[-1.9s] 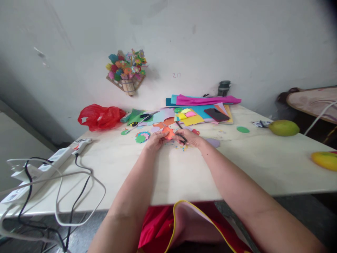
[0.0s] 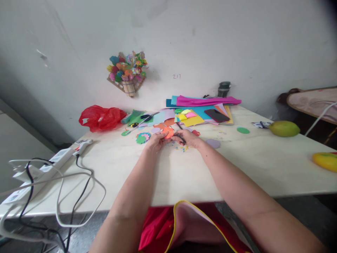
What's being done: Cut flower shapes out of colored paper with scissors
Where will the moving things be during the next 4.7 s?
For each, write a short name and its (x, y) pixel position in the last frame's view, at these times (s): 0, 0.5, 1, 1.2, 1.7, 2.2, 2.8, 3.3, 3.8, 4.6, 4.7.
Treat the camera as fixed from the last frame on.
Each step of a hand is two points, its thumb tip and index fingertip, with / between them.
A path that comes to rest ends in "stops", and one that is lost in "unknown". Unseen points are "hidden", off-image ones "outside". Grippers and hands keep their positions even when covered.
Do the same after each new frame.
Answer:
orange paper flower: (168, 133) (166, 134) (166, 135) (169, 136) (176, 143) (175, 140) (174, 137) (170, 134) (165, 128) stops
black-handled scissors: (176, 135) (176, 135) (177, 133) (180, 130) (180, 131) (179, 129) (178, 125) (178, 126) (177, 130) stops
left hand: (168, 134)/(168, 133) (167, 135)/(167, 134) (167, 136)/(165, 135) (170, 137)/(166, 136) (177, 143)/(174, 138) (177, 141)/(172, 140) (176, 137)/(172, 137) (173, 133)/(171, 133) (168, 128)/(166, 128) (167, 124)/(165, 124) (166, 125)/(164, 126)
right hand: (171, 140)/(173, 139) (173, 140)/(173, 139) (173, 140)/(177, 139) (174, 136)/(178, 134) (173, 138)/(175, 132) (175, 134)/(176, 130) (177, 131)/(176, 126) (176, 131)/(175, 127) (170, 133)/(173, 131) (170, 134)/(174, 136) (172, 135)/(177, 139)

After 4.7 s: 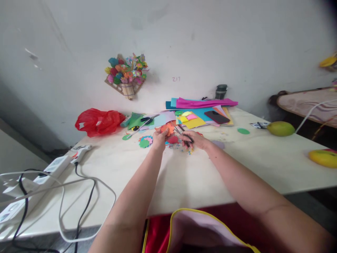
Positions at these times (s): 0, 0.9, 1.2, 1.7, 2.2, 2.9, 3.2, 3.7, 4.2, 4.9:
orange paper flower: (168, 129) (169, 137) (168, 138) (169, 138) (168, 138) (168, 139) (168, 139) (168, 140) (168, 140) (167, 137)
black-handled scissors: (182, 134) (183, 139) (182, 140) (182, 140) (182, 140) (183, 141) (183, 141) (183, 141) (183, 141) (180, 140)
left hand: (171, 127)/(168, 128) (171, 136)/(169, 137) (170, 137)/(168, 137) (170, 137)/(168, 137) (171, 137)/(168, 137) (170, 138)/(168, 137) (170, 138)/(169, 137) (170, 139)/(170, 138) (170, 139)/(170, 137) (169, 136)/(167, 136)
right hand: (177, 138)/(182, 141) (178, 143)/(184, 145) (177, 145)/(184, 146) (176, 145)/(183, 146) (176, 144)/(182, 145) (178, 146)/(181, 146) (179, 147)/(181, 147) (179, 148)/(181, 147) (178, 149)/(180, 147) (173, 146)/(178, 144)

